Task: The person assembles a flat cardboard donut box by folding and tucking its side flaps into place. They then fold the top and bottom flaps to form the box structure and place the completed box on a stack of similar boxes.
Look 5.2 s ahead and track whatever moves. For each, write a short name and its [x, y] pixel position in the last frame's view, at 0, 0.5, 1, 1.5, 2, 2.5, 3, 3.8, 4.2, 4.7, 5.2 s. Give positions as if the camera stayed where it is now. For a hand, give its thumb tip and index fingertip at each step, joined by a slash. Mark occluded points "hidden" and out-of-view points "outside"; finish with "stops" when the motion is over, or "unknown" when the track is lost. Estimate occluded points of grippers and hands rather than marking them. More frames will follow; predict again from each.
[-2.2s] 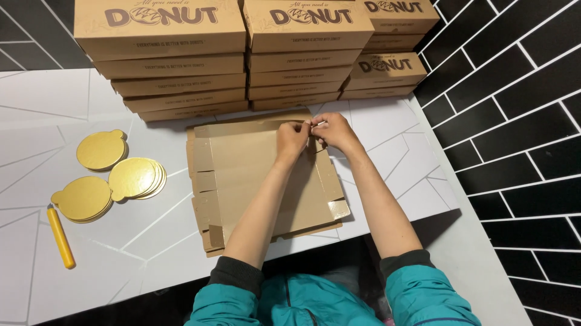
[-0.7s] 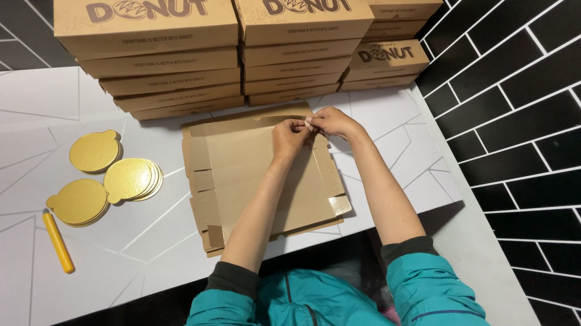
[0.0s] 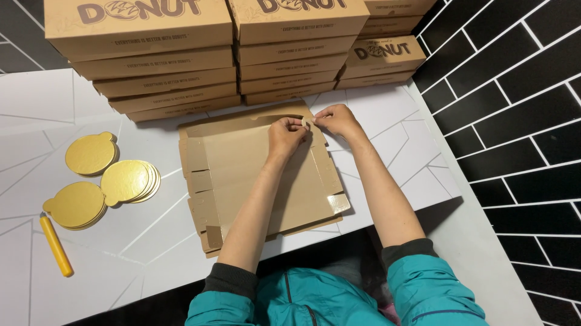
left hand: [308, 130]/[301, 124] [308, 129]/[303, 124] [307, 129]/[301, 123] [307, 128]/[300, 121] [308, 128]/[302, 119] [304, 127]/[302, 120] [304, 130]/[304, 128] [292, 195]/[289, 179] [254, 180]/[249, 161] [201, 148]/[188, 137] [193, 150]/[192, 130]
right hand: [313, 121]/[317, 117] [315, 124]/[318, 121] [313, 123]/[312, 124] [312, 120]/[307, 126] [308, 119]/[306, 123] [304, 120]/[305, 120] [308, 122]/[306, 118] [332, 155]/[330, 150] [322, 151]/[317, 139] [204, 137]/[194, 119] [199, 131]/[193, 127]

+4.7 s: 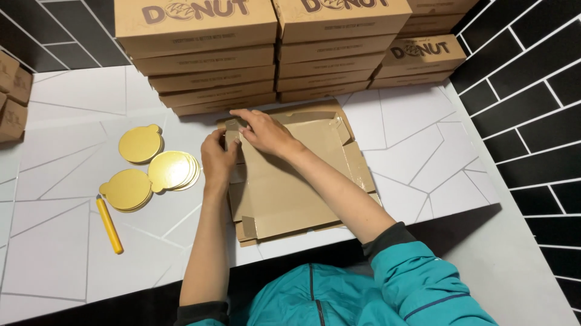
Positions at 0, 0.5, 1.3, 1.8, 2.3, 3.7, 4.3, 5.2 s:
left hand: [238, 142]/[226, 131] [231, 143]/[231, 124] [235, 129]/[236, 137] [237, 130]/[235, 139] [237, 129]/[236, 135] [232, 132]/[235, 138] [234, 133]/[236, 139] [242, 132]/[240, 134]
right hand: [243, 130]/[235, 113] [239, 124]/[233, 120] [246, 138]/[245, 130] [246, 137]/[244, 135] [242, 128]/[245, 133] [243, 138]/[244, 137] [241, 134]/[241, 133] [243, 133]/[243, 132]

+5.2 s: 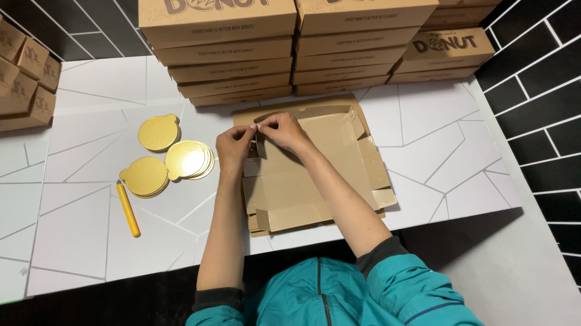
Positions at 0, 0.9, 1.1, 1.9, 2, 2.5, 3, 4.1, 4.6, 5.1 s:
brown cardboard donut box: [313, 170] [312, 168] [309, 168] [307, 174] [306, 177] [304, 170] [303, 171] [304, 161] [304, 160] [303, 172]
left hand: [257, 125]/[254, 128] [273, 136]/[256, 120] [352, 179]/[349, 159] [361, 173]/[360, 160] [360, 163]/[360, 158] [366, 164]/[358, 164] [366, 166]/[363, 165] [361, 148]/[361, 142] [355, 158]/[363, 141] [365, 164]/[366, 162]
right hand: [258, 127]/[257, 125] [347, 120]/[345, 113] [372, 134]/[371, 128] [368, 161]/[370, 161] [371, 164]/[371, 164] [368, 167]/[366, 164] [368, 170]/[364, 164] [381, 162]/[378, 156] [374, 163]/[369, 163] [370, 164]/[367, 165]

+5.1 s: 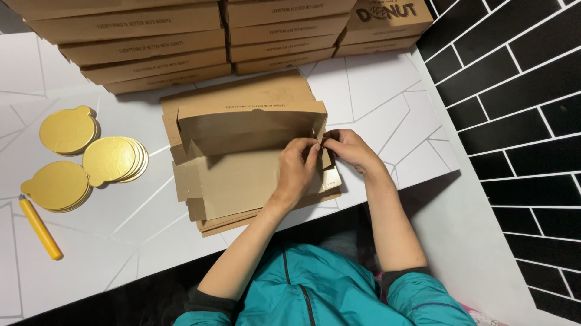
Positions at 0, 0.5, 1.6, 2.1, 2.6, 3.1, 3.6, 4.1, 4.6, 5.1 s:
brown cardboard donut box: [252, 159] [253, 158] [257, 161] [257, 163] [257, 161] [258, 161] [259, 161] [257, 159] [258, 152] [259, 141]
left hand: [316, 145]/[317, 143] [323, 146]/[314, 139] [317, 149]/[311, 144] [316, 152]/[308, 143] [318, 146]/[311, 142] [316, 156]/[313, 152] [271, 171]/[275, 167] [184, 156]/[181, 151] [195, 159]/[194, 155] [202, 152]/[198, 151]
right hand: [322, 144]/[319, 145] [320, 145]/[325, 154] [319, 142]/[316, 146] [316, 145]/[315, 146] [316, 149]/[318, 144] [323, 152]/[318, 149] [321, 149]/[317, 144] [303, 168]/[306, 159] [218, 173]/[214, 149] [220, 170]/[212, 160]

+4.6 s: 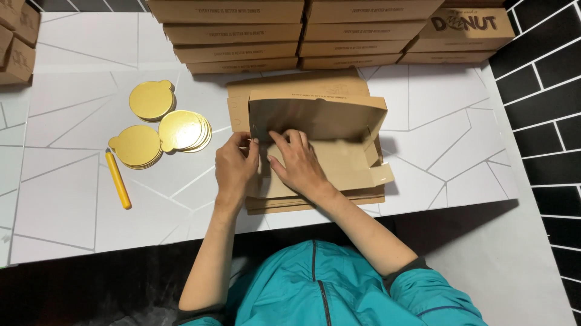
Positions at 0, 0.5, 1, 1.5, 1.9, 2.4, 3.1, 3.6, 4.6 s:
left hand: [254, 142]/[253, 139] [263, 136]/[258, 135] [260, 145]/[258, 145] [257, 150]/[256, 151] [256, 147]/[256, 145] [257, 145]/[256, 144] [238, 150]/[234, 146] [244, 143]/[247, 145] [258, 144]/[256, 144]
right hand: [272, 159]/[272, 135] [273, 156]/[267, 146] [269, 154]/[273, 160] [258, 149]/[269, 146] [259, 149]/[271, 147] [266, 149]/[280, 149] [262, 149]/[275, 153] [268, 148]/[280, 152] [266, 157]/[278, 156]

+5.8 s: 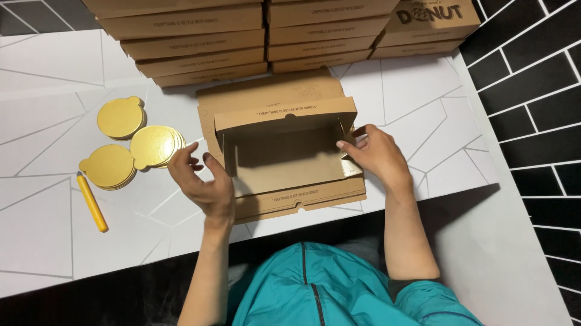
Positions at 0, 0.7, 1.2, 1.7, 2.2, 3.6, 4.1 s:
left hand: [204, 157]/[195, 143] [352, 176]/[342, 163] [338, 178]/[337, 173] [346, 151]/[333, 159] [356, 160]/[339, 151] [348, 154]/[329, 158] [350, 151]/[331, 158]
right hand: [341, 146]/[357, 138] [344, 144]/[344, 140] [343, 144]/[343, 143] [350, 145]/[350, 143] stops

